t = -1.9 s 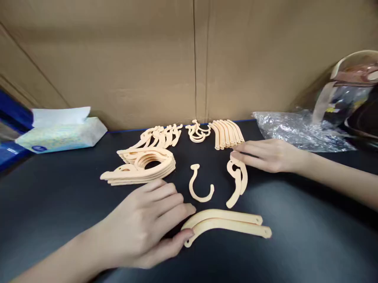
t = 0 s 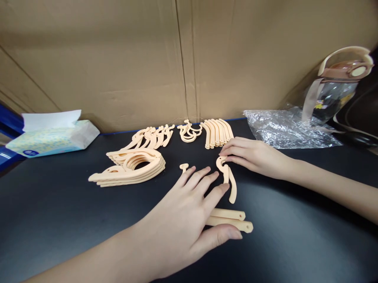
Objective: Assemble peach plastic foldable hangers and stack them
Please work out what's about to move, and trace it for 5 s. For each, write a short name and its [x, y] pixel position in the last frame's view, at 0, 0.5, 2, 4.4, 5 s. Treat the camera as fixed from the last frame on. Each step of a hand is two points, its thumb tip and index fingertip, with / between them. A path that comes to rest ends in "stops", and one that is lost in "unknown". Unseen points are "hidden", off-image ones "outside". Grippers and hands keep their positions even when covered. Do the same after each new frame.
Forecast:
short peach hanger end clip: [226, 175] [219, 168] [225, 170] [220, 180] [220, 180]
short peach hanger end clip: [232, 179] [231, 177] [237, 182] [226, 190] [226, 190]
left hand: [244, 233]/[232, 191] [257, 248]/[242, 197] [227, 195]/[231, 178] [170, 202]/[176, 207] [174, 214]/[185, 208]
right hand: [227, 160]/[220, 158] [230, 158]/[220, 160] [231, 164]/[229, 161] unknown

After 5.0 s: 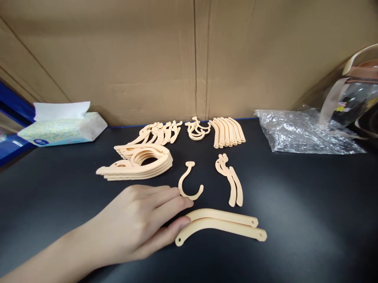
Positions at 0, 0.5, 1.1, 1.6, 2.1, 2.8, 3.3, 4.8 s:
peach plastic hanger hook: [181, 186] [181, 182] [183, 179] [184, 179] [186, 176] [187, 178] [201, 192] [209, 186]
left hand: [185, 215]/[194, 209] [177, 196]/[186, 197] [180, 194]/[188, 197] [176, 195]/[188, 197] [175, 196]/[187, 194] [176, 202]/[197, 199] [189, 221]/[200, 220] [191, 216]/[197, 216]

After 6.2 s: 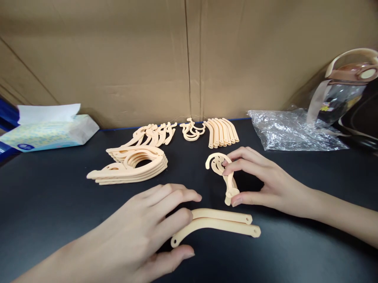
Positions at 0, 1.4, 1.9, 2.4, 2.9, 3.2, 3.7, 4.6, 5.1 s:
peach plastic hanger hook: [227, 161] [227, 162] [227, 163] [233, 163] [238, 162] [238, 166] [239, 170] [236, 168] [232, 168]
long peach hanger arm: [214, 224] [200, 241] [180, 248] [180, 219] [181, 227] [188, 219] [194, 220] [190, 214] [191, 213]
left hand: [189, 239]/[188, 231] [184, 208]/[183, 210] [184, 209]/[184, 216] [185, 210]/[202, 204] [171, 227]/[203, 211] [179, 221]/[204, 200] [192, 223]/[204, 203] [189, 219]/[200, 198] [191, 219]/[200, 199]
right hand: [228, 202]/[224, 180] [229, 204]/[223, 180] [228, 205]/[220, 181] [229, 211]/[229, 189] [234, 212]/[223, 177] [235, 176]/[219, 164] [233, 183]/[229, 171] [233, 174]/[229, 171] [229, 181]/[227, 178]

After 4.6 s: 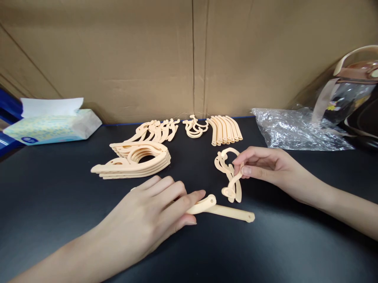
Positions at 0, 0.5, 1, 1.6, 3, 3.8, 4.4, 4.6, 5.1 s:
peach plastic hanger hook: [241, 164] [237, 164] [236, 164] [238, 166] [235, 169] [239, 163] stops
long peach hanger arm: [194, 209] [194, 208] [196, 211] [200, 215] [204, 214] [202, 209] [201, 208] stops
left hand: [193, 214]/[204, 194] [195, 215]/[203, 195] [196, 216]/[204, 197] [188, 216]/[210, 202] [185, 211]/[211, 198] [182, 210]/[206, 194] [185, 210]/[207, 193] [185, 208]/[207, 192] [184, 206]/[206, 191]
right hand: [238, 171]/[233, 168] [234, 177]/[232, 175] [234, 180]/[227, 178] [233, 187]/[230, 185] [230, 186]/[232, 191] [233, 181]/[234, 187] [232, 181]/[233, 188] stops

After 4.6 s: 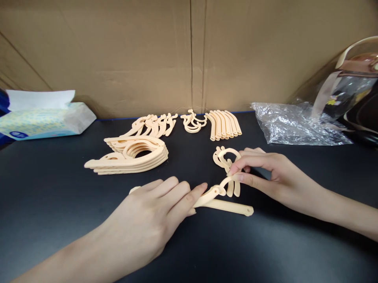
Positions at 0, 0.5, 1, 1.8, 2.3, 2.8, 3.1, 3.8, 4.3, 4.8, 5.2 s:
peach plastic hanger hook: [238, 159] [237, 159] [238, 164] [213, 159] [199, 156] [201, 155] [204, 158] [203, 160] [203, 156] [206, 165] [207, 162]
long peach hanger arm: [199, 203] [198, 202] [189, 205] [184, 204] [180, 203] [168, 219] [160, 223] [160, 228] [159, 223] [162, 229] [162, 227]
long peach hanger arm: [217, 204] [217, 204] [217, 204] [209, 208] [240, 235] [236, 184] [239, 187] [238, 199] [238, 203] stops
right hand: [230, 175]/[231, 183] [228, 176]/[229, 184] [233, 191]/[216, 186] [227, 224]/[204, 218] [244, 203]/[227, 217] [241, 188]/[230, 192] [238, 194]/[226, 189] [241, 201]/[228, 198] [241, 203]/[231, 202] [242, 203]/[233, 205] [242, 203]/[232, 201]

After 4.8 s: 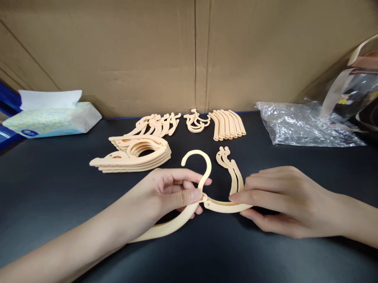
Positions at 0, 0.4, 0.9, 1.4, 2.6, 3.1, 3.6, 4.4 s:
peach plastic hanger hook: [209, 166] [210, 163] [210, 165] [213, 173] [214, 170] [214, 170] [213, 174] [214, 175]
long peach hanger arm: [242, 208] [242, 205] [240, 204] [234, 205] [235, 199] [235, 198] [236, 206] [238, 213]
left hand: [209, 191]/[211, 188] [210, 188]/[213, 187] [207, 188]/[214, 189] [210, 196]/[211, 200] [212, 197]/[209, 199] [213, 195]/[208, 198] [213, 199]/[207, 203] [214, 201]/[205, 205]
right hand: [245, 206]/[236, 207] [246, 205]/[235, 203] [244, 205]/[231, 200] [241, 202]/[231, 196] [244, 197]/[235, 196] [244, 194]/[234, 193] [244, 203]/[233, 198] [247, 213]/[236, 208]

